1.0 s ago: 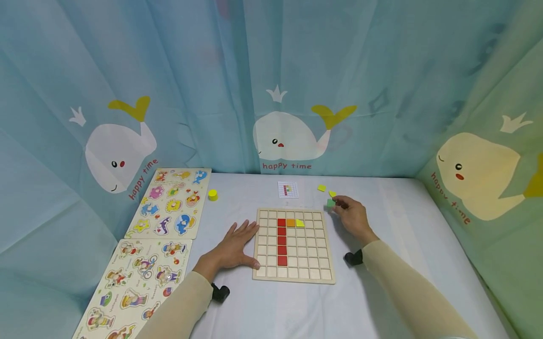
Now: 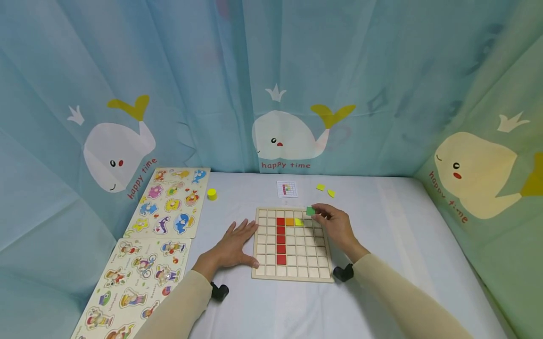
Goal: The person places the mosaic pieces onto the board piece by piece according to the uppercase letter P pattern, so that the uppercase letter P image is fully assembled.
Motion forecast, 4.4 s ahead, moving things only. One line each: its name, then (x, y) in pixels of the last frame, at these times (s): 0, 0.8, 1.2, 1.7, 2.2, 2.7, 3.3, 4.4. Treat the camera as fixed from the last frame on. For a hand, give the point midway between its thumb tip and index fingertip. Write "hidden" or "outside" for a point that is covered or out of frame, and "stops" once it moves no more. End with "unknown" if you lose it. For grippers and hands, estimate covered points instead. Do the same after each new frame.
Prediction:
green square tile: (311, 211) (293, 233) (290, 239) stops
right hand: (322, 212) (306, 234) (302, 239) (302, 240) (302, 241) (302, 240) (307, 230) (343, 191)

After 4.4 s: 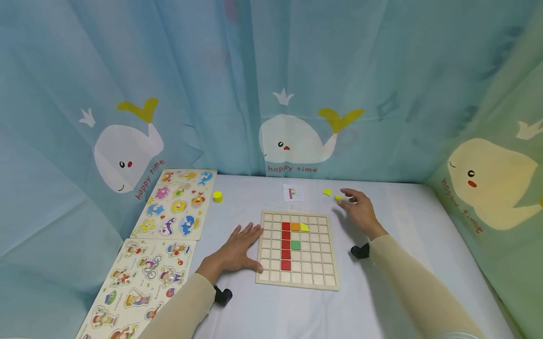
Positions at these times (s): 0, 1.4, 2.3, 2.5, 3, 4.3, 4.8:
yellow mosaic tile: (339, 198) (340, 205) (339, 209) (339, 210) (339, 208) (334, 209) (321, 225)
right hand: (351, 196) (352, 203) (350, 210) (349, 210) (350, 209) (346, 209) (332, 224)

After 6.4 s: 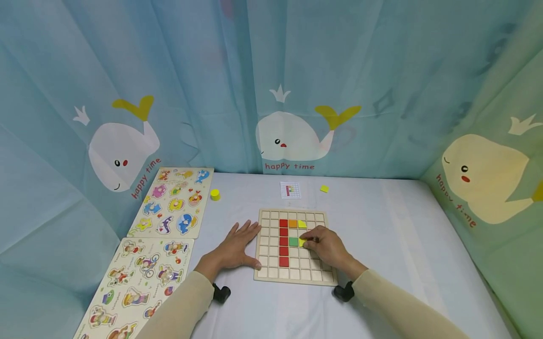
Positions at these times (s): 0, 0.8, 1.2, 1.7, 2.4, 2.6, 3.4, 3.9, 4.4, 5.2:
yellow square tile: (325, 189) (325, 189) (325, 189) (325, 189) (325, 190) (325, 189) (323, 193) (324, 189) (325, 190) (322, 200)
right hand: (312, 242) (319, 229) (333, 203) (339, 190) (337, 189) (337, 189) (337, 192) (338, 188) (337, 189) (335, 199)

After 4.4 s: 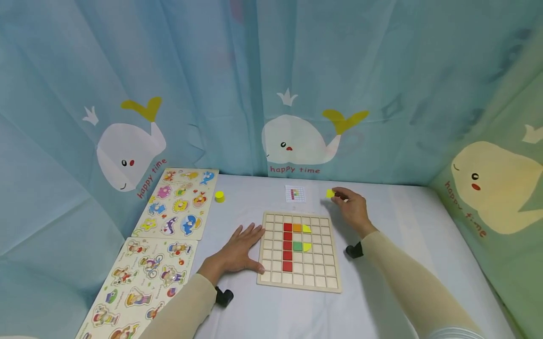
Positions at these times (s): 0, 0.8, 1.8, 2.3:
yellow square tile: (330, 194) (327, 204) (309, 235) (308, 237)
right hand: (343, 193) (341, 204) (321, 236) (320, 238)

